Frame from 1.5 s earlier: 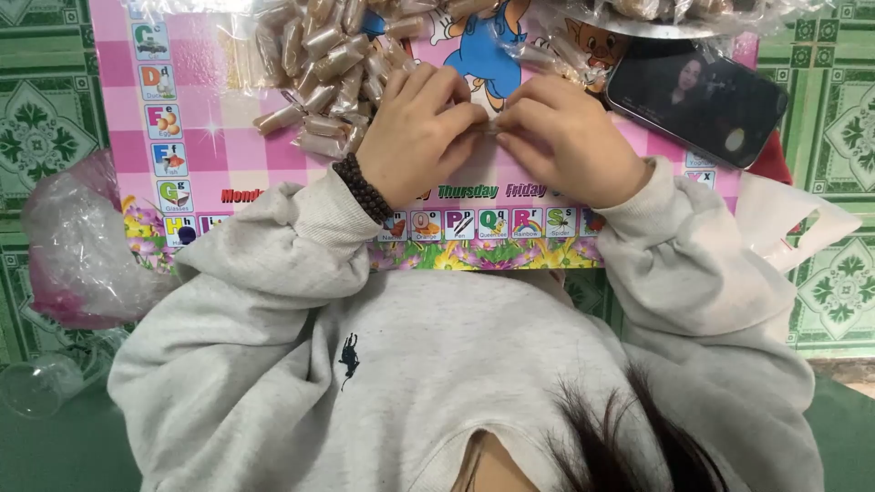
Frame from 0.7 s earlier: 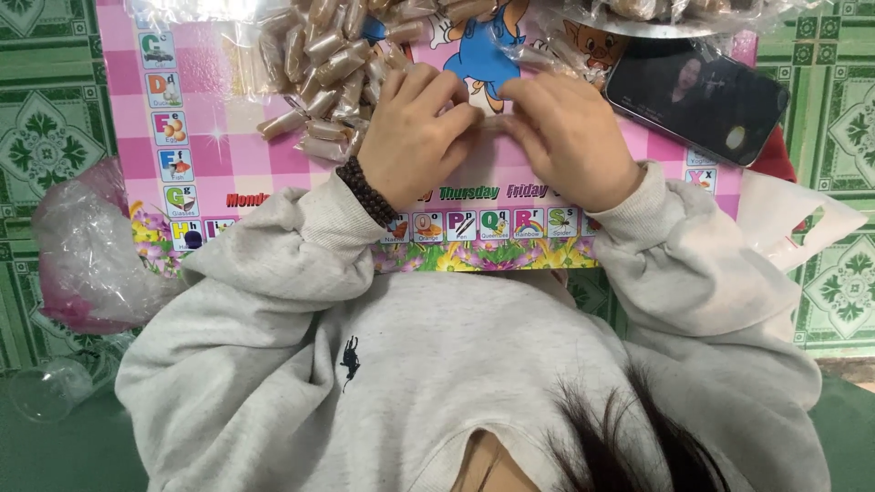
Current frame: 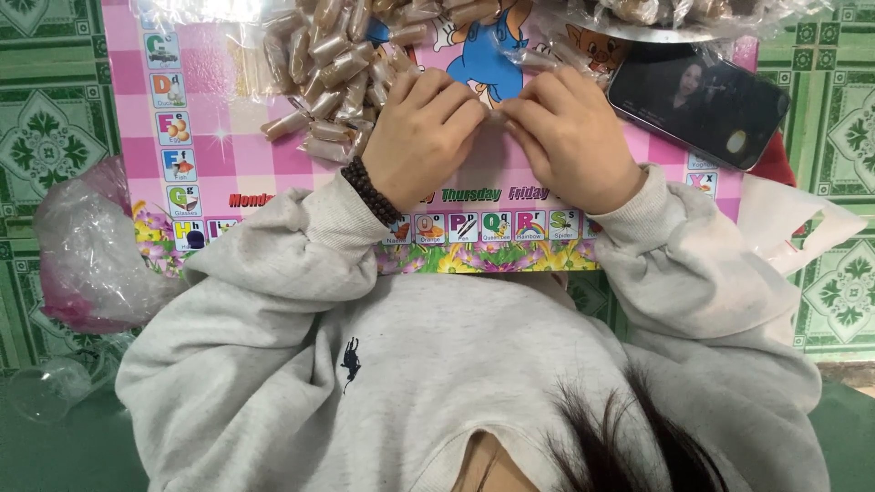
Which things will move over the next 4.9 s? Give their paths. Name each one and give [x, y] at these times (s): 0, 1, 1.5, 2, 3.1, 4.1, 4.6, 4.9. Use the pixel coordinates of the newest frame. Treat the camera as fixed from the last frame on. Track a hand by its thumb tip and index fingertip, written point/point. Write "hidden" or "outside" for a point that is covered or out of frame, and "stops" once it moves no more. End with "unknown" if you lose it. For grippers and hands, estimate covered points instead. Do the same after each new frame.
brown candy roll in clear wrapper: [495, 118] [498, 120] [500, 137] [495, 150] [486, 133] [491, 138] [495, 139] [488, 129]
left hand: [471, 107]/[470, 118] [464, 115]/[477, 111] [482, 143]/[493, 116] [476, 156]/[479, 153] [468, 133]/[468, 128] [469, 133]/[468, 141] [483, 150]/[492, 122] [473, 137]/[476, 122]
right hand: [504, 117]/[505, 106] [520, 121]/[509, 117] [517, 136]/[503, 114] [517, 163]/[495, 130] [507, 146]/[480, 92] [501, 151]/[486, 120] [521, 113]/[517, 167] [513, 121]/[488, 140]

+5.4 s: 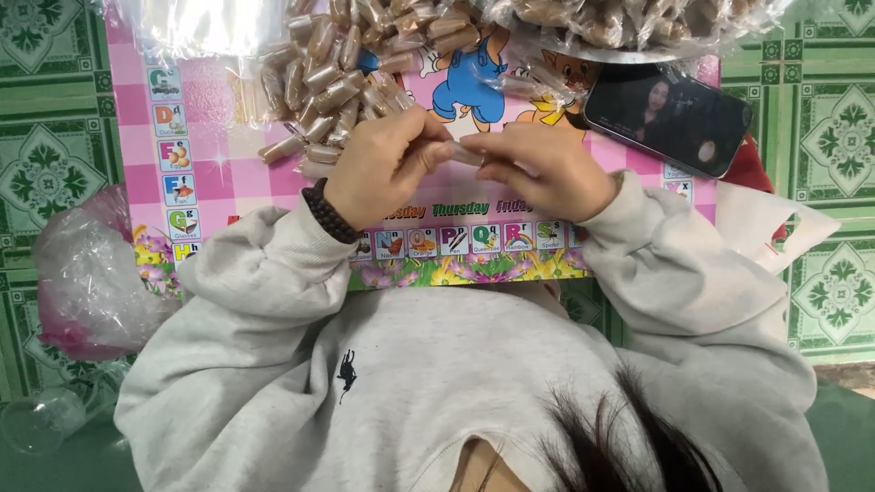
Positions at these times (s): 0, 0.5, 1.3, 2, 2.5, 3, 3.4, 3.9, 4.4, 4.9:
brown candy roll in clear wrapper: [468, 154] [487, 164] [470, 148] hidden hidden hidden hidden hidden hidden hidden
brown candy roll in clear wrapper: hidden hidden hidden hidden [524, 78] [455, 144] [441, 165] [471, 127] [510, 80] [472, 123]
left hand: [452, 146]/[446, 143] [465, 176]/[489, 154] [463, 161]/[482, 113] [391, 85]/[395, 49] [418, 167]/[405, 143] [458, 170]/[440, 141] outside outside/[268, 33] [464, 193]/[453, 132] [461, 199]/[443, 157]
right hand: [480, 171]/[465, 143] [498, 141]/[508, 192] [492, 144]/[479, 127] [545, 71]/[554, 66] [527, 89]/[533, 89] [461, 178]/[457, 144] [445, 180]/[431, 163] [480, 135]/[481, 109] [517, 92]/[531, 58] [476, 131]/[472, 124]

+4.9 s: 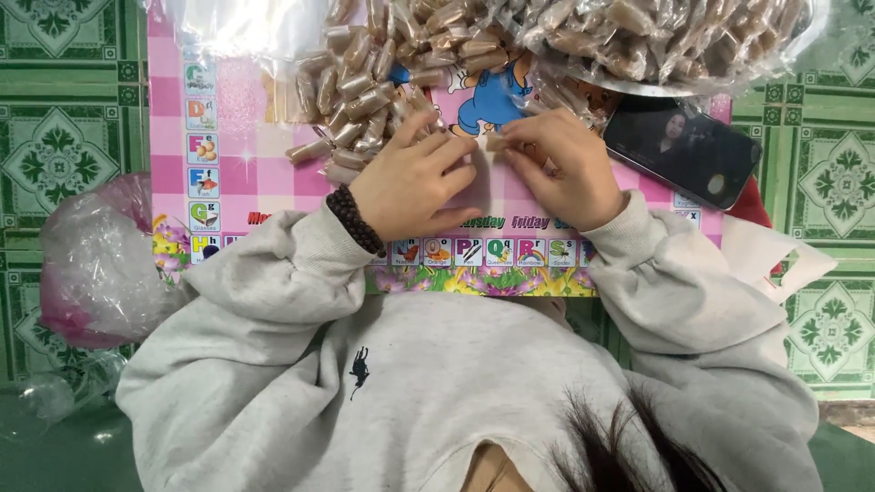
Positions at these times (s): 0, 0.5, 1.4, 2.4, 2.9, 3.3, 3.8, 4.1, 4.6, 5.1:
brown candy roll in clear wrapper: [499, 142] [487, 153] [482, 159] [489, 155] [488, 165] [487, 165] [486, 161] [485, 161] [480, 157] [484, 152]
left hand: [481, 213]/[466, 172] [478, 193]/[467, 179] [473, 178]/[459, 174] [477, 165]/[489, 147] [474, 170]/[484, 159] [475, 160]/[483, 155] [476, 160]/[477, 153] [472, 163]/[472, 149] [469, 158]/[468, 147] [475, 155]/[476, 139]
right hand: [502, 149]/[498, 143] [497, 161]/[497, 151] [497, 166]/[492, 159] [504, 160]/[490, 155] [501, 153]/[496, 129] [496, 172]/[494, 157] [495, 167]/[492, 151] [494, 161]/[490, 148] [485, 169]/[483, 155] [489, 157]/[487, 146]

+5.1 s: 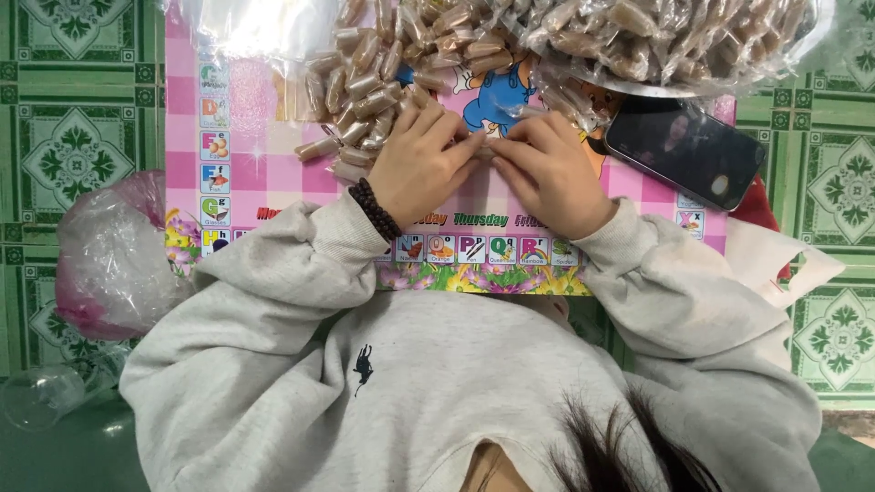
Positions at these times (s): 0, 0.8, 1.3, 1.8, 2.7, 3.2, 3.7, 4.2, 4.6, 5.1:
brown candy roll in clear wrapper: [487, 150] [486, 147] [494, 155] [495, 172] [494, 182] [496, 182] [515, 197] [491, 190] [502, 175] [504, 175]
left hand: [478, 153]/[479, 137] [475, 149]/[466, 141] [487, 156]/[473, 150] [484, 172]/[489, 157] [479, 185]/[506, 153] [483, 185]/[516, 148] [496, 207]/[517, 183] [480, 191]/[488, 210] [490, 177]/[492, 162] [486, 188]/[503, 134]
right hand: [492, 155]/[490, 144] [495, 149]/[494, 136] [506, 158]/[497, 146] [518, 172]/[501, 144] [510, 189]/[499, 177] [510, 182]/[503, 170] [523, 182]/[542, 220] [505, 191]/[492, 179] [517, 163]/[518, 207] [519, 172]/[510, 165]

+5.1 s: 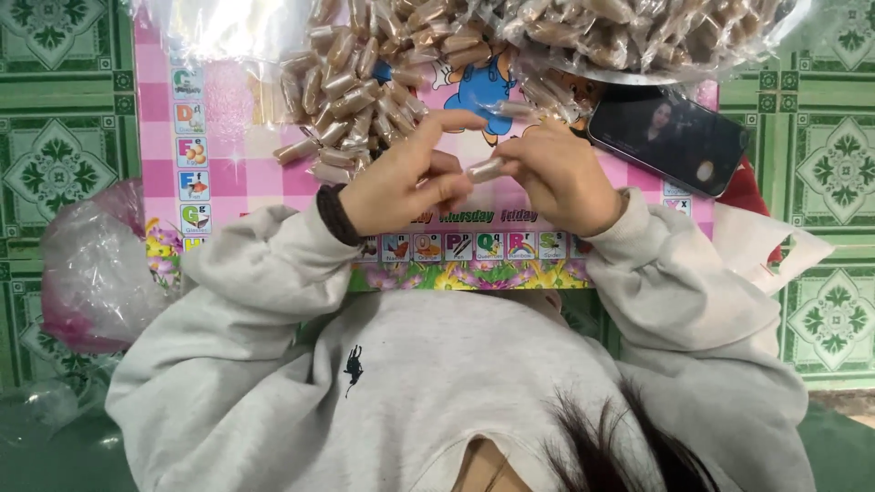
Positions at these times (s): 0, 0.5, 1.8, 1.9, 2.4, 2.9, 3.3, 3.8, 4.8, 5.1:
brown candy roll: hidden hidden [520, 91] [528, 92] [499, 125] [479, 157] [466, 158] [467, 153] [488, 139] [485, 145]
left hand: [468, 184]/[482, 129] [460, 157]/[463, 157] [376, 83]/[365, 71] [362, 83]/[343, 82] [424, 118]/[410, 113] [469, 155]/[466, 127] [334, 56]/[333, 56] [243, 7]/[245, 42] [456, 139]/[444, 140] [445, 133]/[440, 141]
right hand: [501, 166]/[492, 160] [479, 188]/[466, 152] [526, 96]/[531, 85] [536, 94]/[540, 80] [490, 153]/[488, 126] [468, 168]/[463, 110] [477, 160]/[463, 143] [483, 161]/[472, 144] [510, 141]/[501, 122] [503, 143]/[494, 126]

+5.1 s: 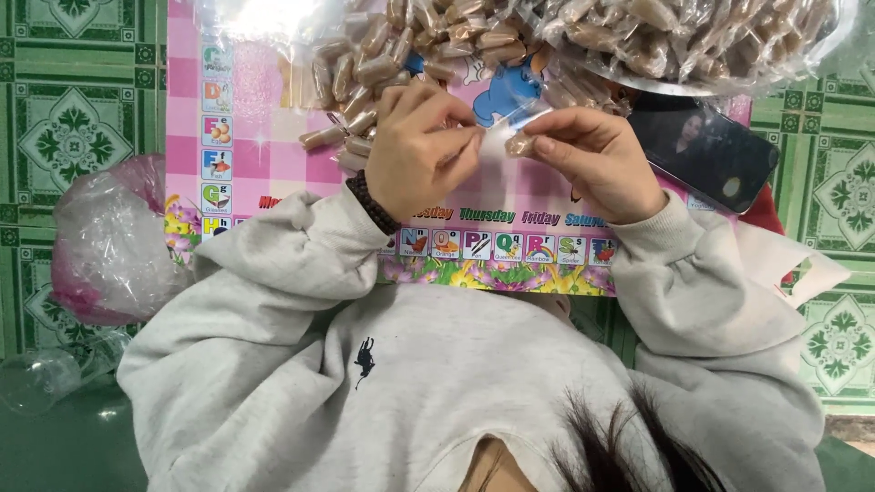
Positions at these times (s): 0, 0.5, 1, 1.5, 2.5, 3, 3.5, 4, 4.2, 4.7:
brown candy roll: [520, 146] [536, 189] [535, 180] [511, 186] [506, 187] [523, 189] [507, 190] stops
clear plastic wrapper sheet: [500, 137] [526, 181] [527, 180] [510, 180] [506, 179] [513, 175] [508, 179] stops
left hand: [482, 131]/[475, 139] [348, 50]/[365, 32] [371, 48]/[356, 65] [497, 215]/[493, 187] [494, 181]/[497, 175] [494, 192]/[522, 189] [497, 190]/[497, 178] [496, 189]/[501, 174] [494, 192]/[497, 176] [493, 183]/[484, 177]
right hand: [538, 146]/[530, 128] [544, 183]/[525, 177] [545, 179]/[533, 165] [523, 198]/[527, 183] [515, 193]/[508, 179] [517, 189]/[509, 151] [513, 196]/[518, 174] [513, 190]/[514, 183] [515, 189]/[510, 182] [510, 191]/[518, 178]

